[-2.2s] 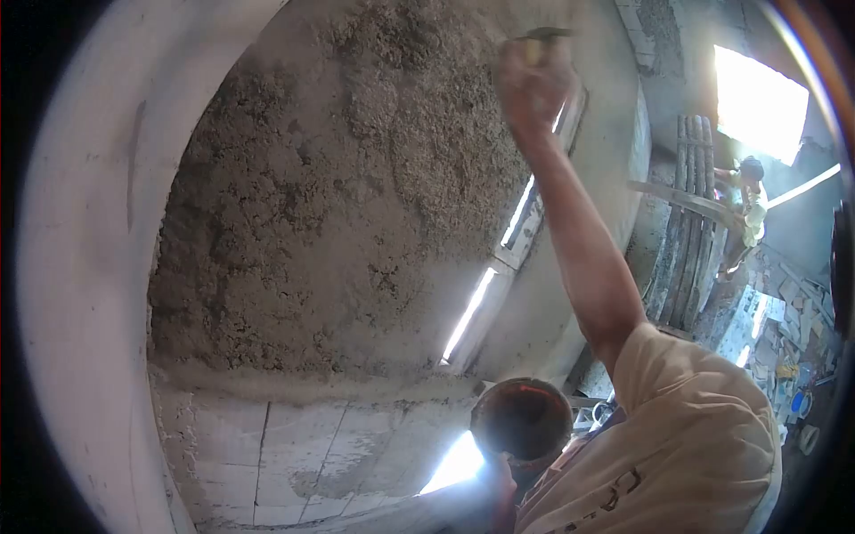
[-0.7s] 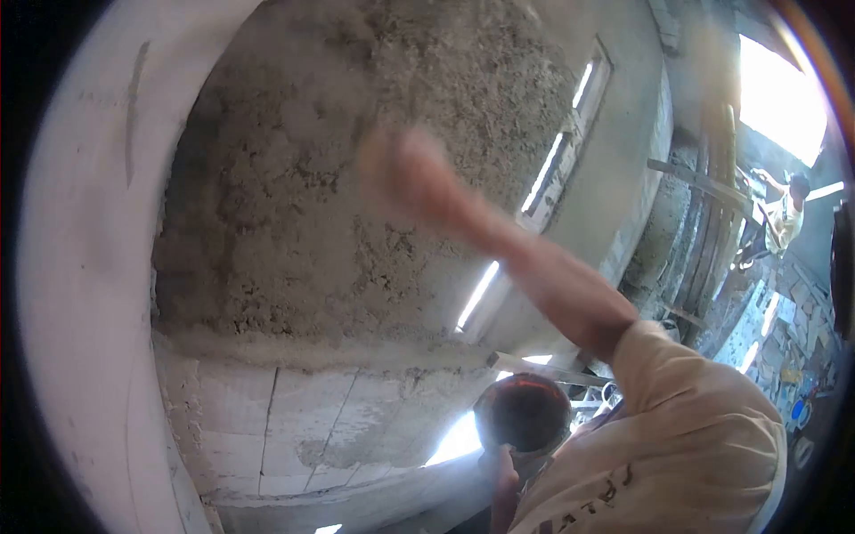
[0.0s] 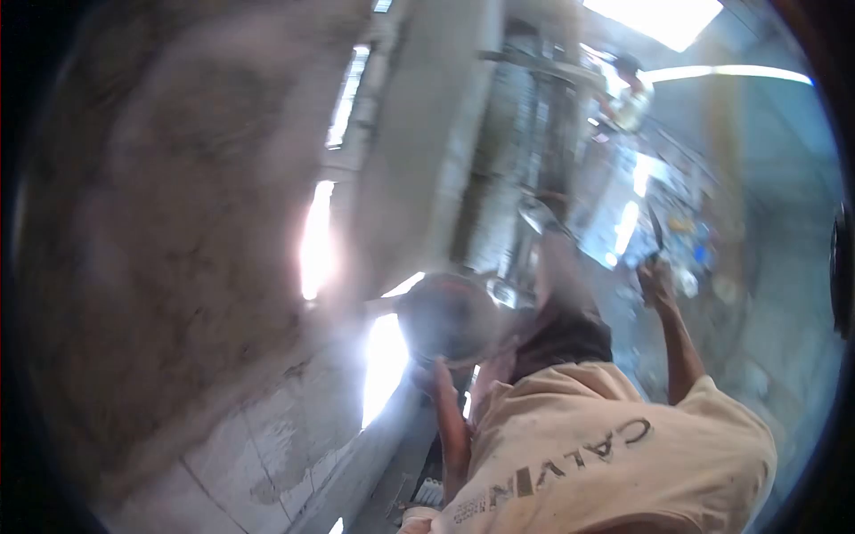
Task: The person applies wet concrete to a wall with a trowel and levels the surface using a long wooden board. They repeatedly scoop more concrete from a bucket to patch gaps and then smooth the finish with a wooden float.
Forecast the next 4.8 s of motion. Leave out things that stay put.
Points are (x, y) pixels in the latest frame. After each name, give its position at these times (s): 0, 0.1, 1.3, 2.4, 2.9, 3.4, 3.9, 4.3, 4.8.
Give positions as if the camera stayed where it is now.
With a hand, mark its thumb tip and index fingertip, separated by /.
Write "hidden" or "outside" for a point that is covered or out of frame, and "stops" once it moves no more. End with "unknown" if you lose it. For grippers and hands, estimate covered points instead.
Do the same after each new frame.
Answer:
wooden-handled metal trowel: (657, 240) (665, 242) (557, 155) hidden hidden (546, 169) stops
dark orange mortar bucket: (448, 320) (449, 313) (547, 149) stops
long wooden board: (434, 292) (434, 292) (434, 292) (434, 292) (434, 292) (434, 292) (429, 294) (446, 317) (463, 363)
left hand: (436, 361)/(424, 359) (440, 349)/(429, 345) (526, 182)/(514, 189) (484, 403)/(489, 401) (495, 414)/(498, 409) (404, 325)/(399, 330) (389, 287)/(383, 299) (420, 314)/(406, 319) (375, 459)/(365, 467)
right hand: (641, 268)/(648, 272) (648, 273)/(654, 282) (553, 157)/(559, 158) unknown

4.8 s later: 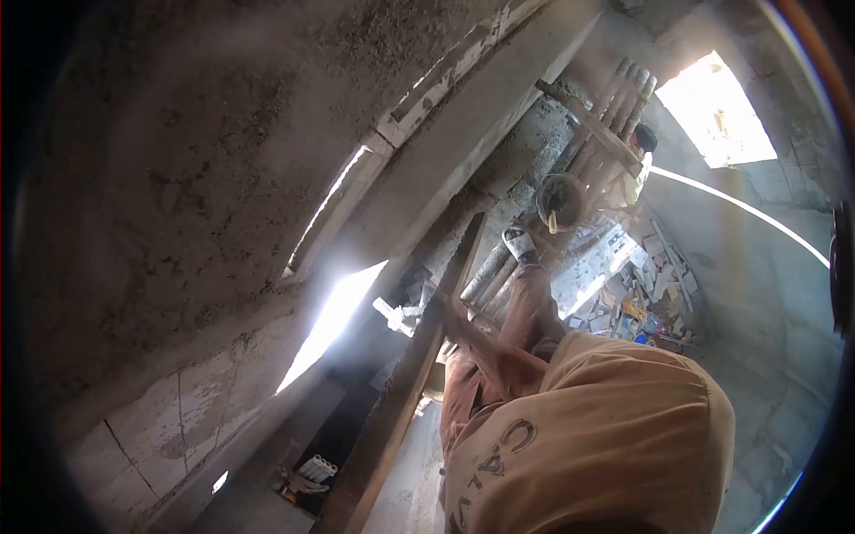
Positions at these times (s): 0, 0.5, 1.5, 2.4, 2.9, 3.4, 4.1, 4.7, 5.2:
long wooden board: (407, 374) (440, 264) (416, 181) (441, 153) (461, 119) (441, 128) (427, 137) (430, 116) (421, 98)
left hand: (315, 463)/(300, 466) (316, 445)/(297, 453) (291, 321)/(287, 324) (308, 298)/(312, 286) (322, 286)/(324, 274) (286, 320)/(284, 309) (277, 329)/(260, 331) (253, 337)/(249, 329) (238, 303)/(243, 288)
right hand: (437, 274)/(435, 283) (479, 232)/(466, 234) (489, 52)/(474, 50) (492, 53)/(479, 55) (511, 12)/(491, 14) (488, 35)/(473, 34) (469, 40)/(461, 36) (492, 12)/(475, 13) outside

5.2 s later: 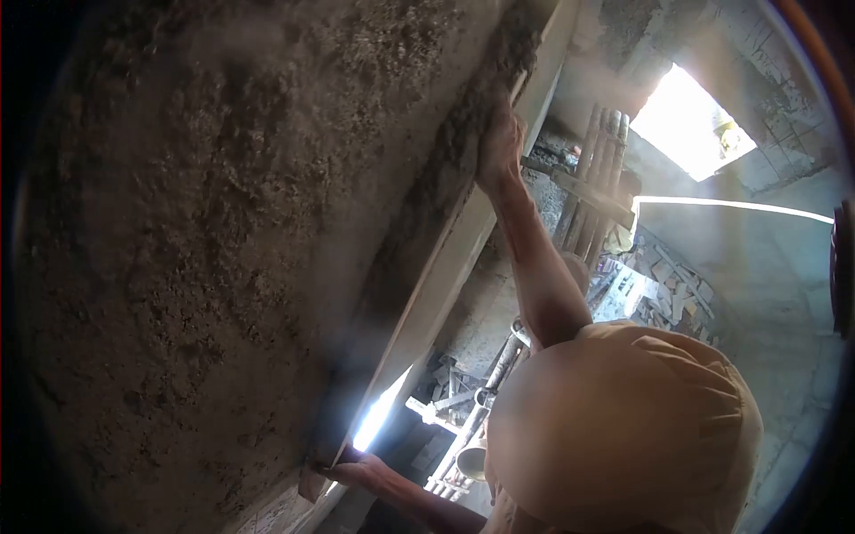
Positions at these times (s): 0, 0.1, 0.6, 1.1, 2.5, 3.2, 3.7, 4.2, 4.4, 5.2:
long wooden board: (417, 240) (425, 249) (389, 230) (374, 241) (381, 261) (378, 218) (424, 331) (432, 429) (433, 429) (414, 399)
left hand: (309, 465)/(306, 448) (306, 474)/(304, 460) (304, 475)/(282, 476) (290, 501)/(280, 508) (277, 526)/(263, 507) (289, 503)/(277, 491) outside outside outside (421, 407)/(414, 400)
right hand: (498, 102)/(473, 118) (483, 155)/(458, 162) (506, 52)/(477, 52) (427, 234)/(407, 197) (478, 122)/(459, 135) (467, 96)/(452, 121) (474, 265)/(451, 275) (460, 363)/(450, 375) (459, 357)/(447, 370) (644, 363)/(640, 377)

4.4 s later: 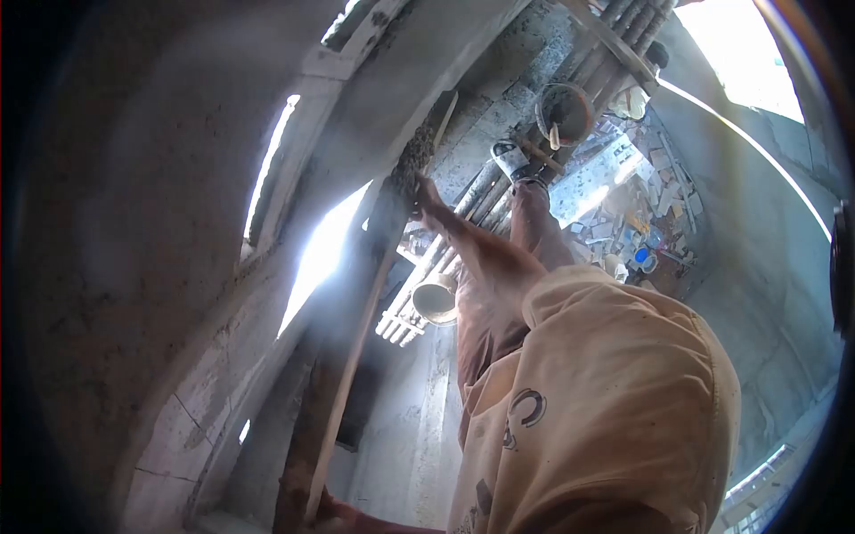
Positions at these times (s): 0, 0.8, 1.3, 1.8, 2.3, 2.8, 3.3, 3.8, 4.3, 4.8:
long wooden board: (367, 267) (352, 222) (389, 191) (396, 197) (379, 334) (385, 262) (192, 101) hidden hidden hidden
left hand: (265, 482)/(252, 461) (359, 232)/(353, 222) (385, 195)/(386, 198) (402, 209)/(394, 211) (299, 468)/(283, 466) (283, 458)/(265, 472) (205, 381)/(189, 392) (170, 450)/(166, 437) (189, 464)/(183, 453) (158, 511)/(160, 503)
right hand: (418, 168)/(403, 185) (645, 244)/(634, 258) (635, 290)/(631, 303) (602, 207)/(599, 216) (447, 203)/(431, 207) (513, 86)/(484, 76) unknown

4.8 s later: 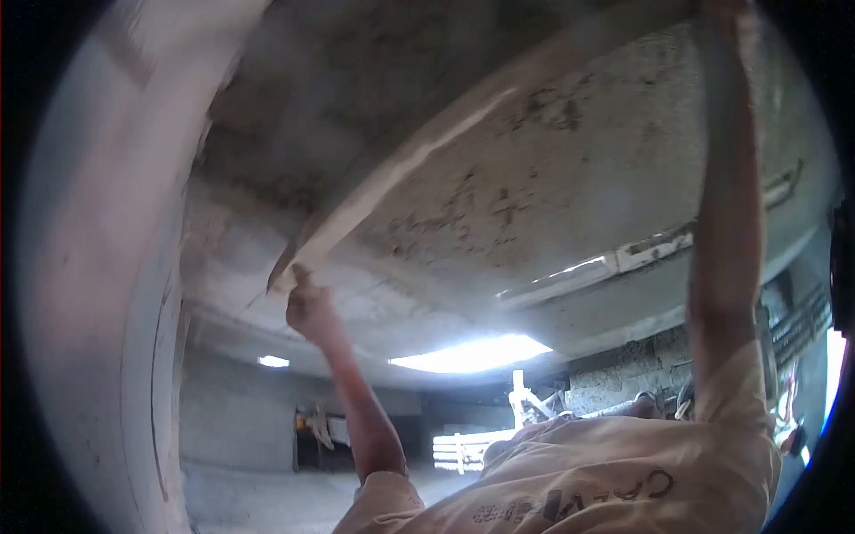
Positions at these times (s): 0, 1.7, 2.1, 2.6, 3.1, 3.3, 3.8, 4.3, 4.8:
long wooden board: (448, 123) outside (493, 4) (594, 103) (572, 73) (540, 23) (621, 240) (594, 317) (541, 373)
left hand: (311, 272)/(306, 275) (255, 148)/(212, 153) (263, 230)/(232, 231) (331, 257)/(303, 252) (333, 271)/(310, 268) (314, 244)/(288, 242) (411, 314)/(393, 303) (387, 363)/(351, 359) (319, 404)/(327, 395)

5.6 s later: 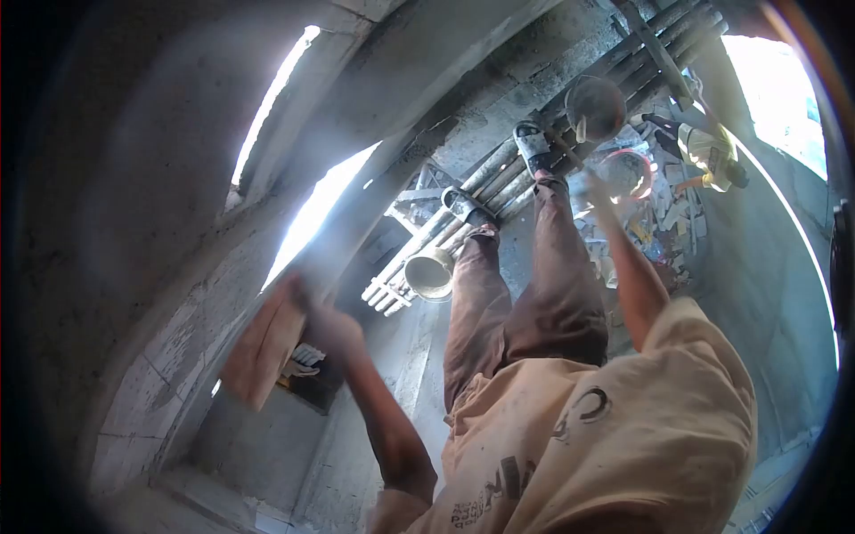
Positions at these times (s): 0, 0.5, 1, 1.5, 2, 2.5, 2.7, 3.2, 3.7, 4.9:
wooden-handled metal trowel: (583, 127) (583, 127) (583, 127) (583, 127) (583, 127) (583, 127) (583, 127) (583, 127) (583, 127) (608, 152)
long wooden board: (334, 254) (391, 189) (407, 175) (416, 169) (439, 135) (503, 86) (516, 73) (485, 32) (454, 29) (454, 29)
left hand: (301, 287)/(300, 277) (386, 177)/(382, 177) (408, 168)/(401, 170) (424, 164)/(419, 169) (488, 111)/(470, 99) (565, 71)/(566, 57) (570, 61)/(572, 53) (522, 17)/(523, 5) (510, 126)/(501, 128) (575, 118)/(567, 118)
right hand: (585, 190)/(583, 183) (667, 307)/(659, 319) (644, 290)/(640, 298) (632, 226)/(630, 232) (619, 236)/(617, 240) (633, 246)/(627, 256) (635, 250)/(630, 257) (629, 229)/(627, 236) (582, 123)/(581, 119) (603, 165)/(600, 166)

